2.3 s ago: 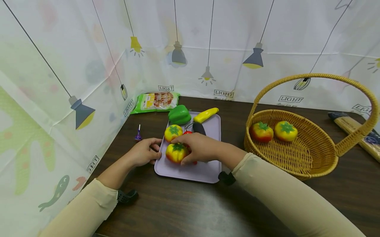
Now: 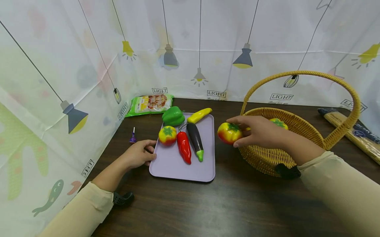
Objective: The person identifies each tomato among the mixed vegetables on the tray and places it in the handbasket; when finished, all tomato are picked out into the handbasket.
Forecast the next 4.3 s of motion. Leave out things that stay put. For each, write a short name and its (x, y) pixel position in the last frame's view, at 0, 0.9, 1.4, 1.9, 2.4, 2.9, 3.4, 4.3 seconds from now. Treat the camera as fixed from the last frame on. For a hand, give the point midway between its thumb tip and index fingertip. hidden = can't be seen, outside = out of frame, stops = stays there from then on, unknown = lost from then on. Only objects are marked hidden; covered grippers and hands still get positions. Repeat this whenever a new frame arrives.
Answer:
yellow-red toy tomato: (229, 133) (248, 126) (259, 124) (258, 123) (263, 117) (264, 116) (265, 116) (265, 123)
right hand: (235, 133) (253, 126) (264, 123) (264, 122) (267, 116) (268, 115) (267, 115) (267, 123)

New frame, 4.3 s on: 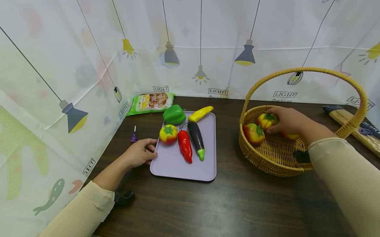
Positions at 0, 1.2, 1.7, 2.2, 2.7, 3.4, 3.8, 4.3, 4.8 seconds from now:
right hand: (270, 122) (267, 119) (262, 119) (257, 121) (253, 123) (246, 126) (239, 129) (232, 130) (224, 134)

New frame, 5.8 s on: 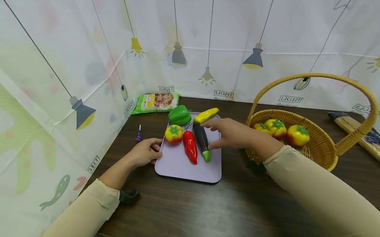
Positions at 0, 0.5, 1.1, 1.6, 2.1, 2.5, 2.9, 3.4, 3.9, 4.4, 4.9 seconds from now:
right hand: (211, 137) (203, 137) (195, 135) (191, 134) (183, 132) (180, 131) stops

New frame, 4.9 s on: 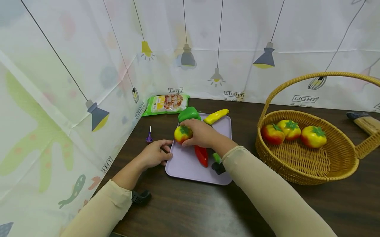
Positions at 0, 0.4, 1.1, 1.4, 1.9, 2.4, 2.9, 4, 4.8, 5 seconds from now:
yellow-red toy tomato: (183, 135) (185, 132) (201, 128) (208, 128) (220, 127) (233, 125) (245, 127) (271, 129) (292, 128) (295, 129)
right hand: (188, 134) (190, 132) (206, 129) (213, 129) (226, 128) (238, 126) (250, 127) (277, 128) (295, 126) (298, 128)

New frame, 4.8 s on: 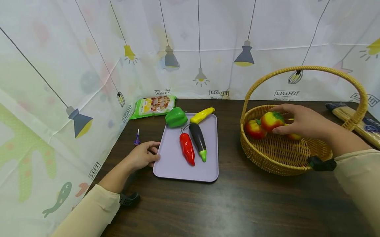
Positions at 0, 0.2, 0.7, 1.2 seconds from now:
yellow-red toy tomato: (273, 122) (276, 123) (276, 127) (276, 135)
right hand: (275, 120) (278, 121) (278, 126) (276, 134)

